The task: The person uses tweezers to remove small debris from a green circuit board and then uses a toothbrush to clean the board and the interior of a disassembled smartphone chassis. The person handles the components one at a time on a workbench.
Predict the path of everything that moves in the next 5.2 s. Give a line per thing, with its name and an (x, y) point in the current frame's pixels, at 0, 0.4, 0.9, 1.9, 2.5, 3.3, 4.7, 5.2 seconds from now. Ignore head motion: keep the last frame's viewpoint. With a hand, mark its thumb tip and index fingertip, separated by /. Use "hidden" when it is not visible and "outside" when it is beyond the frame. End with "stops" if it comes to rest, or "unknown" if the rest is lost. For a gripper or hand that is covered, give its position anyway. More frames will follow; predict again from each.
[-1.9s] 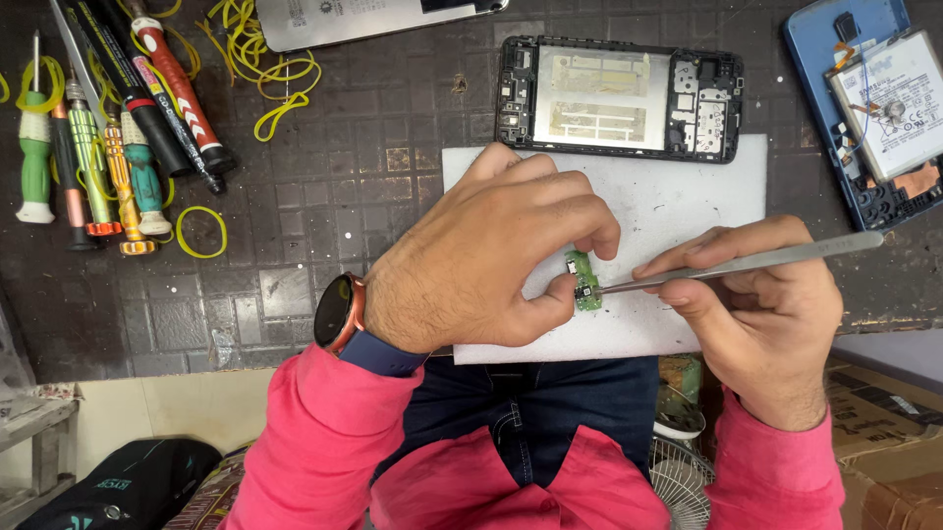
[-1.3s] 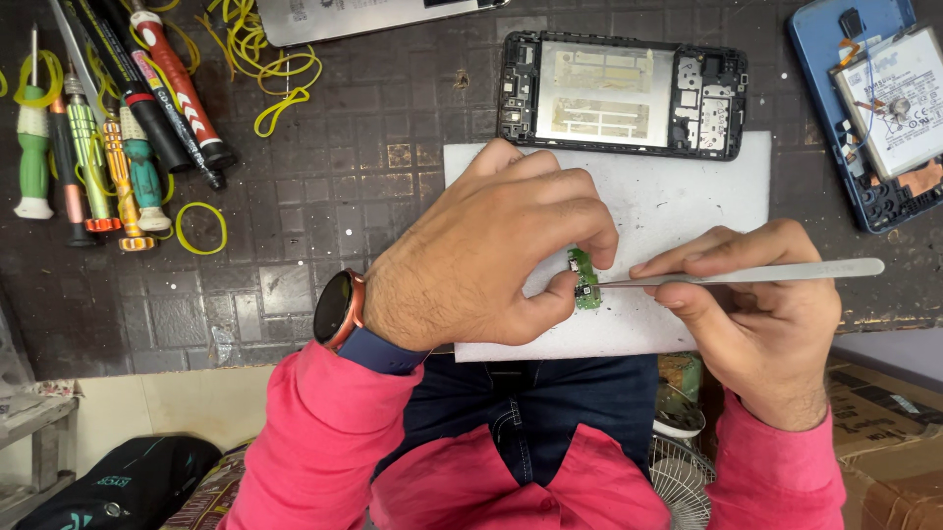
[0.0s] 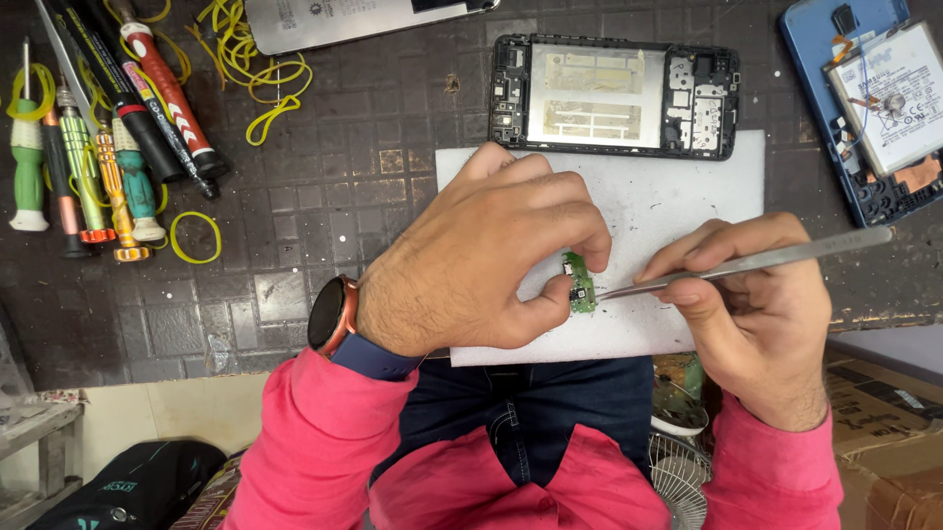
long metal tweezers: (744, 265) (710, 247) (709, 253) (706, 257) (699, 269) (696, 281) (699, 264) (697, 257)
right hand: (673, 284)/(707, 258) (619, 293)/(643, 261) (612, 296)/(620, 272) (605, 300)/(614, 284) (602, 304)/(611, 285) (599, 304)/(602, 289) (601, 300)/(609, 280) (601, 295)/(606, 279)

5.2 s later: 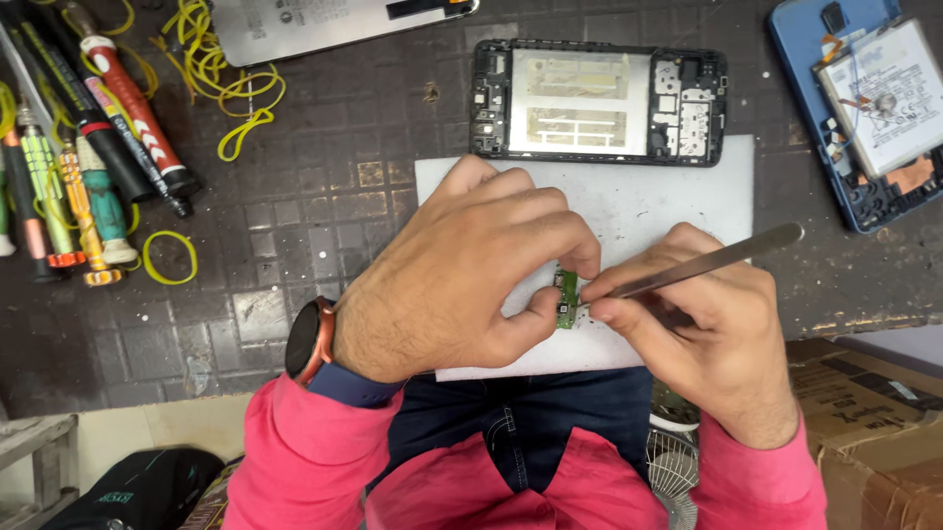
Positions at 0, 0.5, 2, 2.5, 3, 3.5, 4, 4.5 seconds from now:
small green circuit board: (566, 297) (564, 299) (575, 302) (584, 223) (551, 213) (575, 225) (567, 235) (564, 240)
long metal tweezers: (693, 268) (718, 296) (786, 269) (763, 246) (758, 227) (697, 260) (652, 274) (644, 280)
left hand: (545, 296)/(577, 273) (545, 299)/(574, 276) (566, 312)/(548, 284) (555, 229)/(601, 124) (538, 201)/(561, 193) (564, 253)/(593, 173) (565, 254)/(571, 225) (561, 255)/(569, 230)
right hand: (595, 306)/(600, 290) (596, 313)/(606, 291) (686, 256)/(694, 249) (708, 245)/(719, 234) (703, 255)/(720, 244) (677, 247)/(704, 220) (620, 258)/(636, 267) (610, 257)/(625, 265)

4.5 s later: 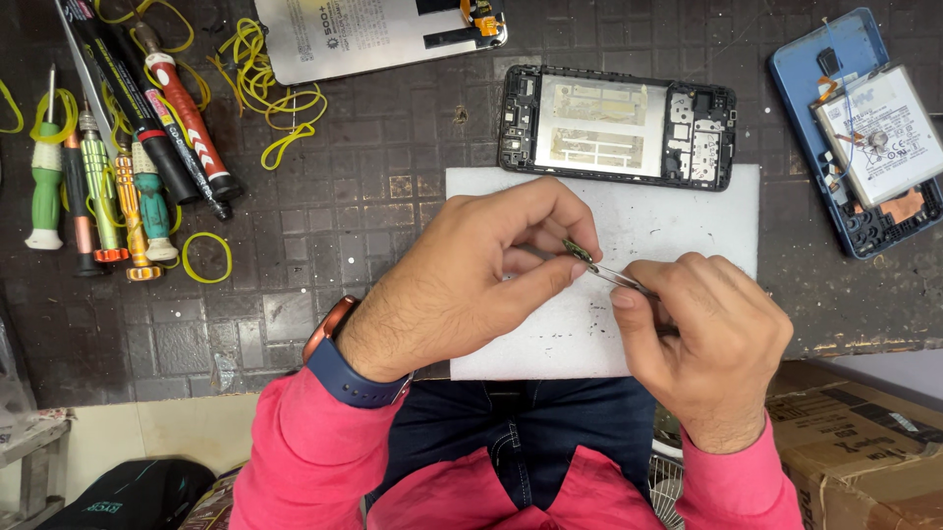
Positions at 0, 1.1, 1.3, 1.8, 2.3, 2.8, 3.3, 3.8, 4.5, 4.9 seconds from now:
small green circuit board: (579, 253) (587, 247) (587, 252) (608, 267) (614, 277) (617, 281) (614, 283) (609, 273) (605, 266) (606, 261)
long metal tweezers: (651, 294) (647, 283) (649, 285) (644, 287) (639, 289) (641, 292) (636, 293) (632, 286) stops
left hand: (576, 267)/(583, 244) (577, 259)/(602, 236) (581, 263)/(603, 239) (581, 276)/(617, 251) (578, 279)/(614, 260) (582, 284)/(620, 262) (579, 284)/(620, 265) (584, 282)/(618, 261) (591, 282)/(622, 244) (594, 280)/(620, 237)

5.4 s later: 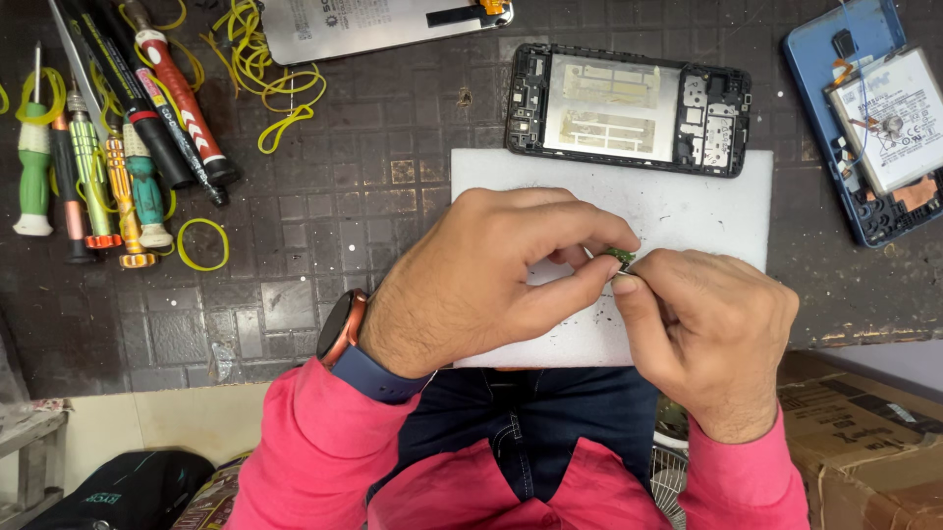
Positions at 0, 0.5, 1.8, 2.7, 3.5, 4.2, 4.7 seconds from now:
small green circuit board: (616, 258) (608, 236) (629, 263) (634, 263) (631, 271) stops
long metal tweezers: (642, 280) (657, 284) (667, 264) (676, 279) (671, 283) stops
left hand: (606, 274)/(622, 238) (595, 245)/(611, 208) (618, 277)/(624, 197) (609, 264)/(623, 211) (604, 269)/(623, 221) (607, 271)/(626, 224) (616, 276)/(631, 231)
right hand: (618, 266)/(640, 284) (642, 278)/(645, 281) (657, 259)/(666, 234) (664, 265)/(675, 252) (652, 270)/(663, 257) (654, 271)/(662, 267) (656, 271)/(664, 273)

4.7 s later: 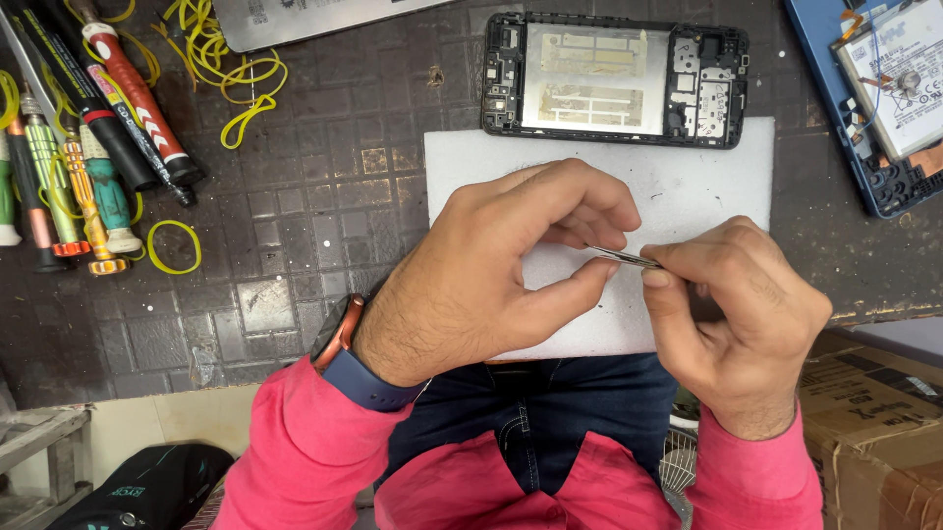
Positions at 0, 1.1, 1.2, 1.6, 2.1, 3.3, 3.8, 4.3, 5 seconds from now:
small green circuit board: (628, 259) (624, 244) (623, 245) (620, 249) (617, 250) (626, 263) (595, 246) (599, 251) (594, 233)
long metal tweezers: (663, 268) (657, 251) (656, 250) (655, 253) (669, 253) (817, 233) (794, 228) (821, 223) (823, 253)
left hand: (609, 265)/(624, 216) (611, 263)/(608, 189) (608, 264)/(609, 195) (607, 264)/(604, 202) (602, 267)/(605, 211) (604, 277)/(638, 233) (596, 250)/(642, 225) (596, 263)/(627, 232) (595, 248)/(623, 217)
right hand: (655, 256)/(664, 258) (654, 244)/(653, 230) (655, 245)/(654, 231) (652, 246)/(650, 233) (662, 244)/(659, 233) (816, 228)/(831, 231) (776, 258)/(823, 250) (771, 233)/(848, 238) (786, 249)/(823, 231)

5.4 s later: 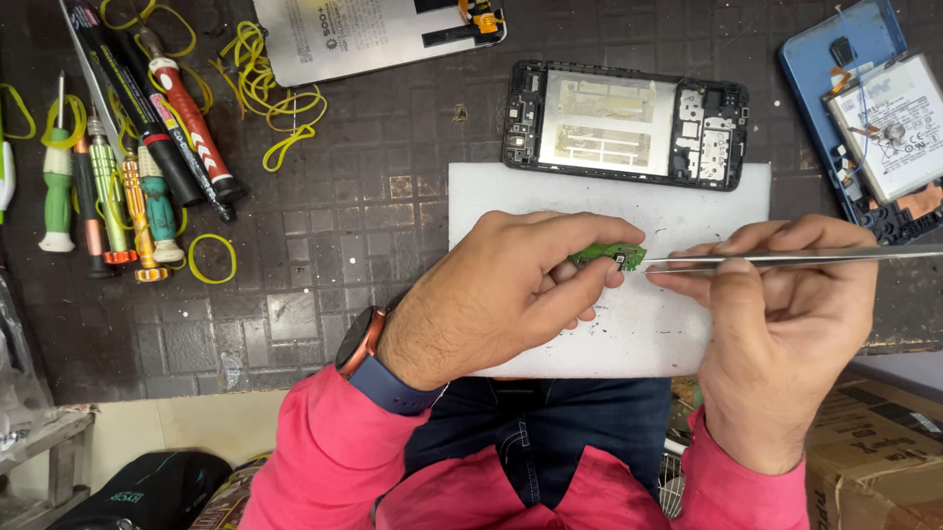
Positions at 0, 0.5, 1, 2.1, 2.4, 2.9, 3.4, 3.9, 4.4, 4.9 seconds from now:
small green circuit board: (609, 256) (609, 256) (613, 260) (611, 267) (610, 271) (624, 276) (645, 296) (651, 283) (639, 290) (634, 298)
long metal tweezers: (803, 258) (817, 269) (791, 301) (787, 320) (789, 323) (778, 320) (764, 337) (810, 324) outside outside
left hand: (613, 273)/(638, 239) (615, 275)/(636, 242) (619, 281)/(642, 247) (616, 280)/(636, 256) (619, 285)/(639, 258) (631, 296)/(653, 265) (643, 318)/(669, 286) (650, 310)/(682, 278) (642, 317)/(657, 283) (636, 323)/(655, 283)
right hand: (737, 251)/(785, 229) (731, 255)/(782, 242) (725, 270)/(780, 277) (708, 279)/(763, 291) (715, 283)/(770, 295) (720, 293)/(773, 286) (715, 319)/(759, 309) (773, 315)/(812, 299) outside outside

